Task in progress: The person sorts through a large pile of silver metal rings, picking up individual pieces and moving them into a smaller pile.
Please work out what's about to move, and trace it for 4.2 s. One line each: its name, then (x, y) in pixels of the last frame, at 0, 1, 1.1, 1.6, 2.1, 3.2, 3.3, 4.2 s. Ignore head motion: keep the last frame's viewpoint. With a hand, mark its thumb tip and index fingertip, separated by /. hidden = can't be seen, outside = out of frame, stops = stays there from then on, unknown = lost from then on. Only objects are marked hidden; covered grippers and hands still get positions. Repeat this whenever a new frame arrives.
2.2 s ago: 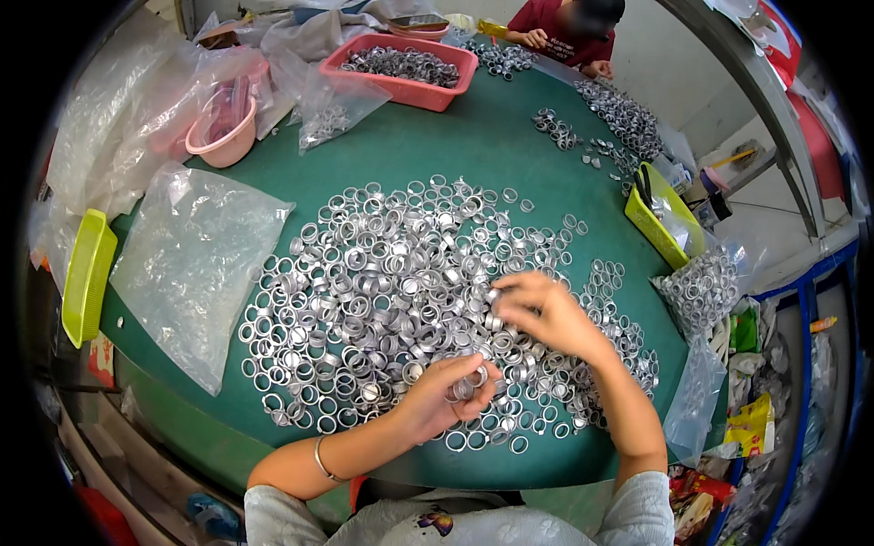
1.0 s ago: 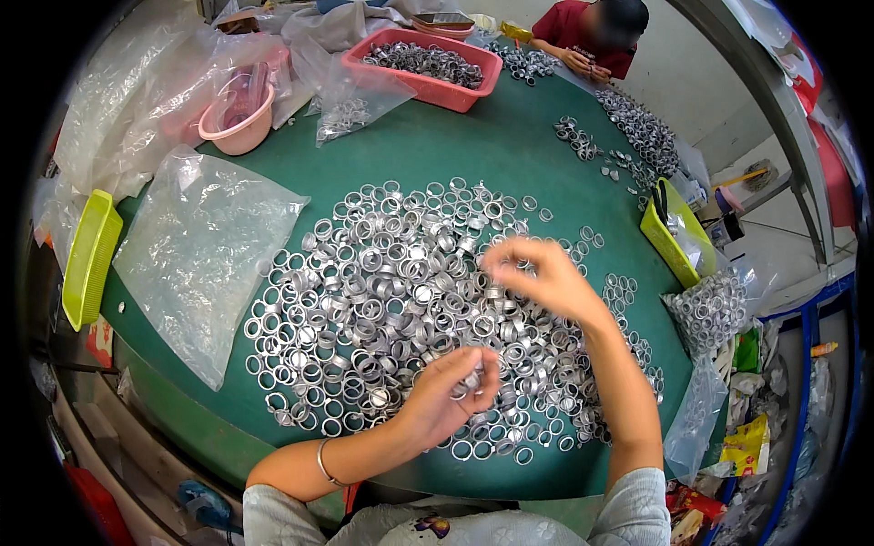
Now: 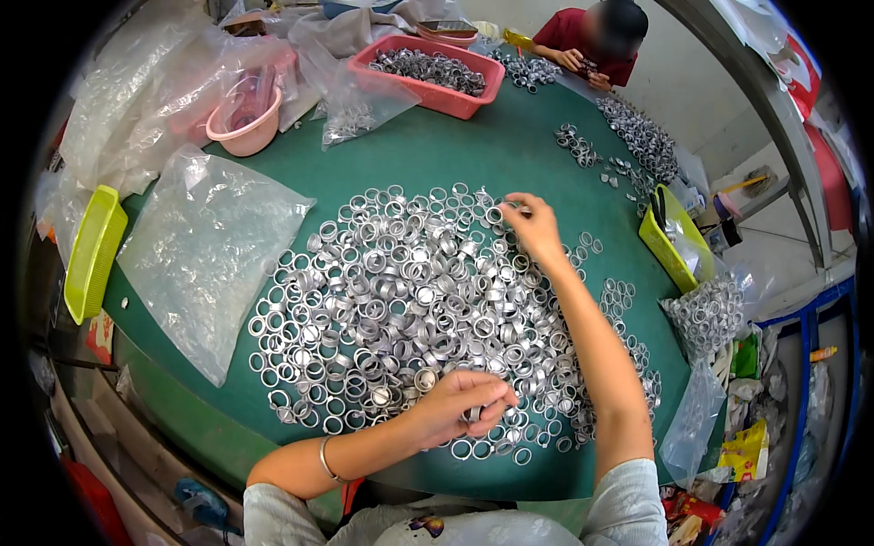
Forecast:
silver metal ring: (516, 209) (509, 244) (509, 255) (489, 326) hidden hidden hidden hidden
silver metal ring: hidden hidden hidden hidden (430, 228) (509, 249) (533, 256) (490, 253)
left hand: (497, 385)/(510, 403) (502, 391)/(515, 407) (503, 390)/(516, 405) (491, 376)/(509, 370) (493, 381)/(512, 376) (486, 370)/(508, 371) stops
right hand: (502, 210)/(506, 206) (510, 242)/(497, 237) (510, 252)/(494, 248) (497, 318)/(487, 317) (436, 235)/(437, 221) (524, 235)/(514, 243) (533, 232)/(522, 241) (459, 262)/(460, 258)

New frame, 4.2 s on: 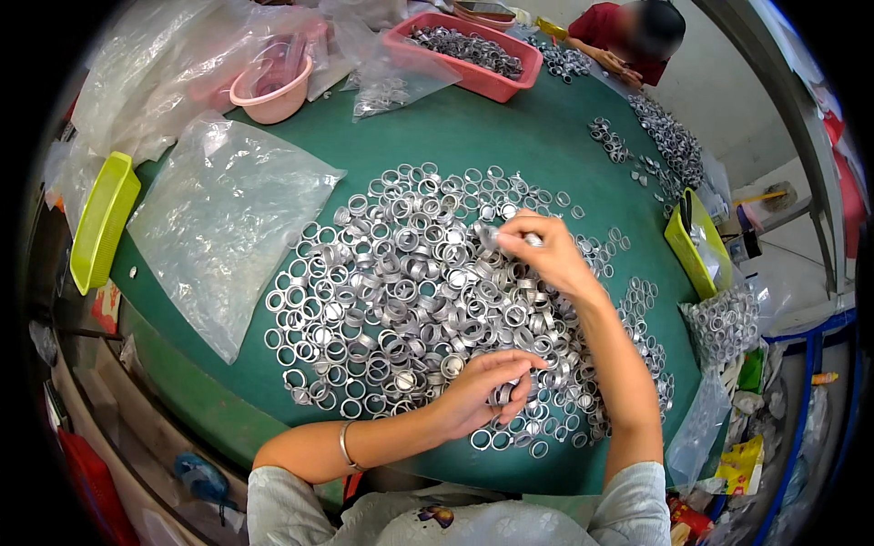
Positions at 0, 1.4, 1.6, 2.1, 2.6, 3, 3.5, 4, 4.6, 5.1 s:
handful of silver metal rings: (501, 393) (510, 404) (510, 403) (513, 403) (481, 406) (452, 396) (457, 409) (459, 407) (417, 339) (410, 336)
small bunch of silver rings: hidden hidden hidden hidden (520, 224) (511, 200) (501, 173) (491, 209) (470, 276) (482, 296)
silver metal ring: hidden hidden hidden hidden hidden hidden hidden hidden (448, 262) (445, 315)
left hand: (524, 361)/(544, 365) (538, 377)/(549, 384) (537, 382)/(552, 379) (538, 383)/(554, 379) (512, 388)/(530, 388) (480, 405)/(495, 400) (484, 417)/(499, 413) (484, 412)/(501, 406) (444, 337)/(425, 287) (448, 345)/(436, 299)
right hand: (499, 246)/(500, 243) (489, 221)/(478, 209) (460, 218)/(456, 210) (465, 221)/(453, 209) (515, 197)/(506, 198) (486, 172)/(492, 169) (506, 139)/(501, 152) (450, 156)/(456, 165) (460, 236)/(449, 261) (450, 319)/(459, 305)

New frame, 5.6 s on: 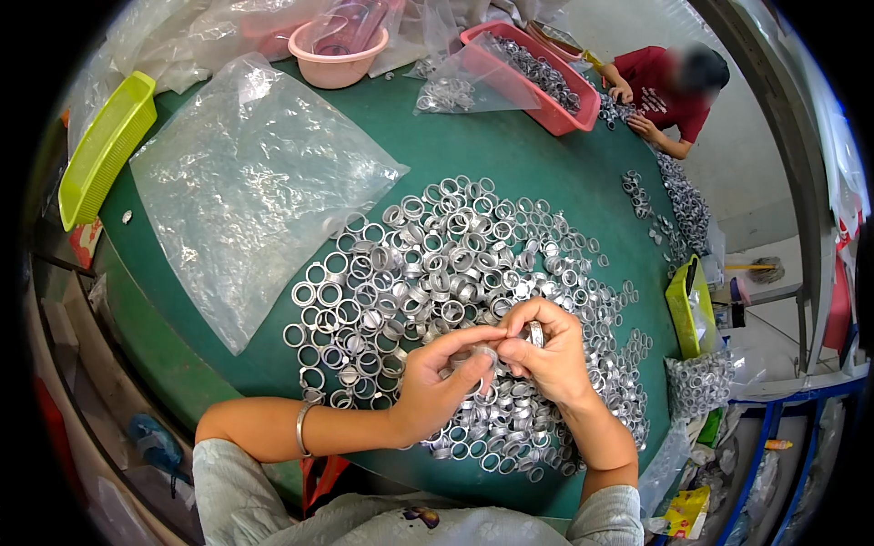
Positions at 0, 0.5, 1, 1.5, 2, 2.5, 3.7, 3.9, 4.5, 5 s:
handful of silver metal rings: (462, 366) (469, 389) (472, 403) (468, 422) (470, 425) (467, 427) (485, 410) (490, 414) (490, 399) (483, 404)
small bunch of silver rings: (535, 334) (546, 278) (539, 242) (564, 261) (588, 281) hidden (510, 284) (510, 280) (511, 265) (457, 262)
left hand: (487, 357)/(500, 336) (496, 351)/(524, 364) (507, 373)/(525, 398) (513, 401)/(504, 426) (515, 407)/(499, 430) (514, 411)/(498, 432) (515, 396)/(537, 400) (518, 412)/(545, 401) (507, 370)/(522, 380) (509, 381)/(524, 389)
right hand: (499, 345)/(508, 333) (519, 261)/(511, 271) (518, 236)/(514, 226) (513, 250)/(509, 241) (592, 242)/(579, 233) (518, 286)/(519, 277) (473, 301)/(468, 288) (433, 299)/(437, 286) (470, 286)/(469, 280) (426, 274)/(432, 268)

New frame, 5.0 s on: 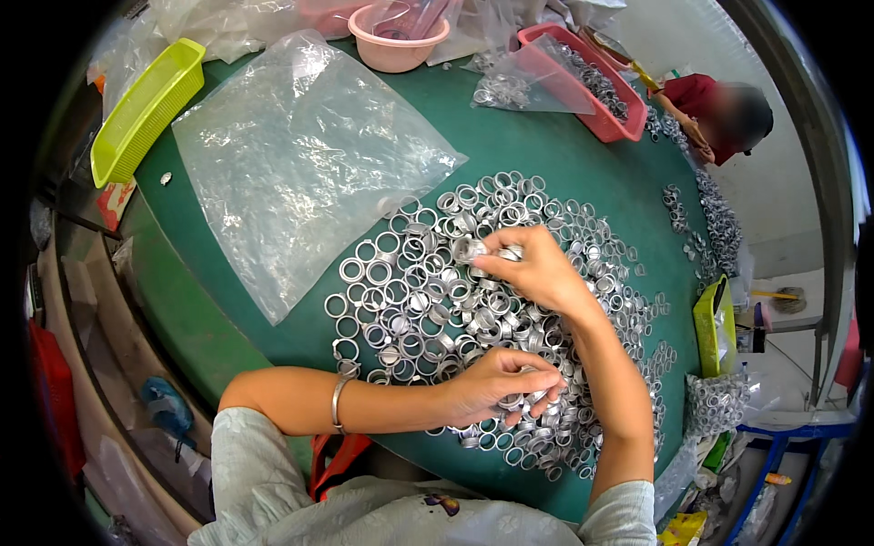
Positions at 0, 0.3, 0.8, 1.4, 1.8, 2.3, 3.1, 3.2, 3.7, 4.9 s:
handful of silver metal rings: (522, 396) (506, 354) (517, 358) (515, 353) (513, 370) (522, 362) (521, 365) (525, 370) (524, 379) (520, 395)
small bunch of silver rings: (509, 254) (596, 315) (594, 376) (609, 377) (600, 382) (591, 392) (586, 400) (595, 392) (582, 404) hidden
silver metal ring: (471, 251) (555, 301) (566, 349) (580, 355) (570, 363) (562, 370) (561, 373) (565, 376) (561, 391) (558, 416)
left hand: (550, 375)/(561, 385) (535, 337)/(546, 339) (545, 369)/(553, 348) (544, 362)/(557, 349) (535, 368)/(562, 353) (550, 382)/(558, 359) (548, 386)/(556, 359) (550, 388)/(558, 361) (552, 397)/(553, 382) (551, 408)/(547, 418)
right hand: (479, 262)/(484, 257) (560, 318)/(562, 312) (568, 363)/(578, 354) (575, 369)/(578, 361) (568, 378)/(571, 367) (559, 389)/(565, 380) (555, 391)/(567, 375) (553, 395)/(572, 362) (547, 408)/(567, 364) (543, 426)/(564, 391)

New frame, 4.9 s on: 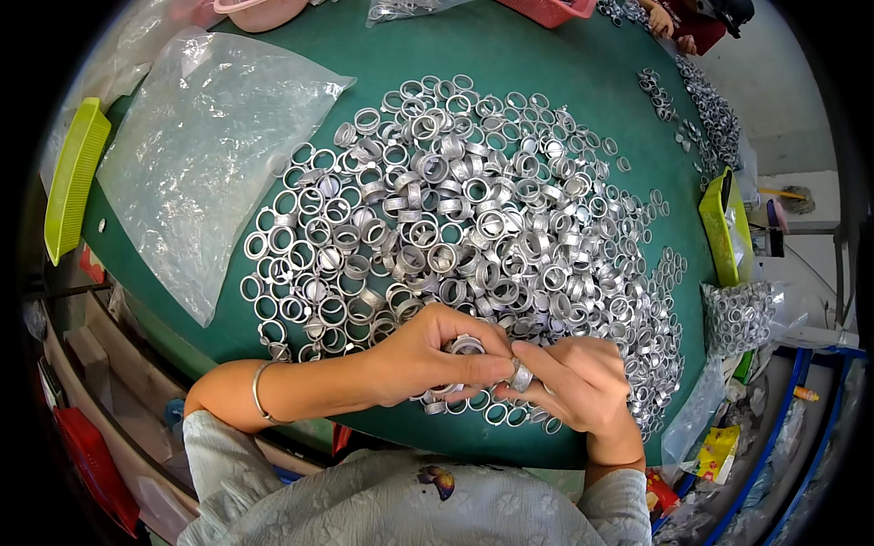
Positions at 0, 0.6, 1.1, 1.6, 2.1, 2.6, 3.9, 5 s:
handful of silver metal rings: (462, 355) (471, 382) (463, 350) (452, 330) (459, 334) (454, 342) (516, 454) (565, 459)
small bunch of silver rings: hidden (563, 369) (554, 369) (630, 349) (571, 357) (595, 400) hidden hidden
silver metal ring: (520, 375) (524, 365) (524, 356) (599, 337) (519, 340) (579, 350) hidden hidden
left hand: (504, 369)/(506, 379) (496, 383)/(505, 374) (504, 373)/(517, 360) (498, 351)/(509, 338) (500, 346)/(517, 347) (492, 349)/(510, 348) (534, 438)/(538, 429) (577, 436)/(580, 443)
right hand: (509, 386)/(521, 341) (509, 396)/(514, 339) (510, 381)/(525, 330) (560, 358)/(588, 306) (521, 362)/(527, 311) (602, 351)/(573, 354) (702, 412)/(704, 410) (671, 390)/(670, 382)

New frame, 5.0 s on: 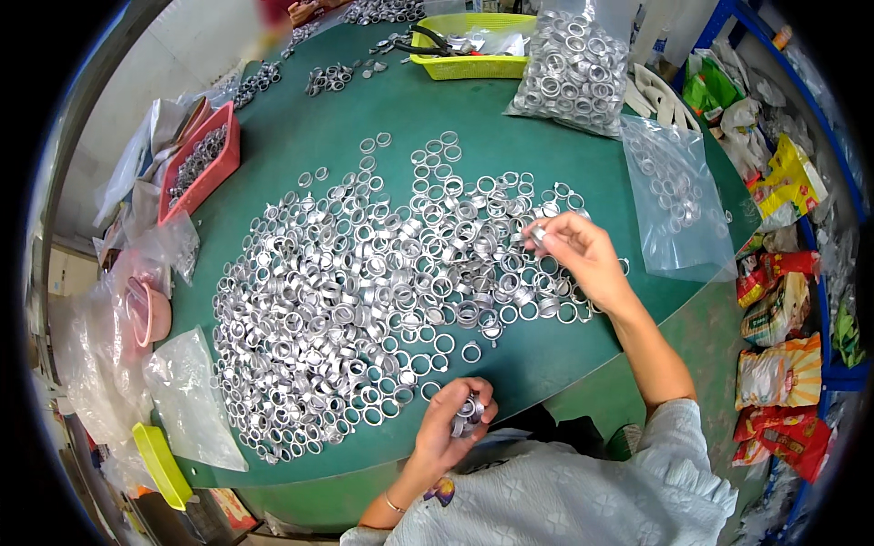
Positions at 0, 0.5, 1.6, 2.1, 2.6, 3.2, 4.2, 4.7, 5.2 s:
handful of silver metal rings: (467, 414) (466, 408) (441, 399) (442, 400) (443, 413) (438, 417) (397, 426) (388, 416) (381, 399)
silver metal ring: (535, 236) (490, 247) (470, 365) (465, 378) hidden hidden hidden hidden hidden
silver metal ring: hidden hidden hidden (493, 373) (485, 333) hidden hidden hidden hidden
silver metal ring: hidden hidden hidden hidden hidden hidden (410, 352) (412, 380) (410, 309)
left hand: (457, 386)/(480, 386) (439, 373)/(482, 371) (471, 393)/(455, 356) (454, 385)/(469, 369) (443, 391)/(470, 386) (436, 418)/(451, 385) (397, 412)/(409, 402) (367, 377)/(412, 384) (361, 363)/(398, 355)
right hand: (544, 241)/(538, 235) (497, 250)/(498, 242) (484, 366)/(475, 365) (474, 388)/(462, 357) (482, 353)/(458, 309) (394, 335)/(373, 305) (423, 341)/(411, 346) (417, 386)/(414, 368) (407, 329)/(395, 296)

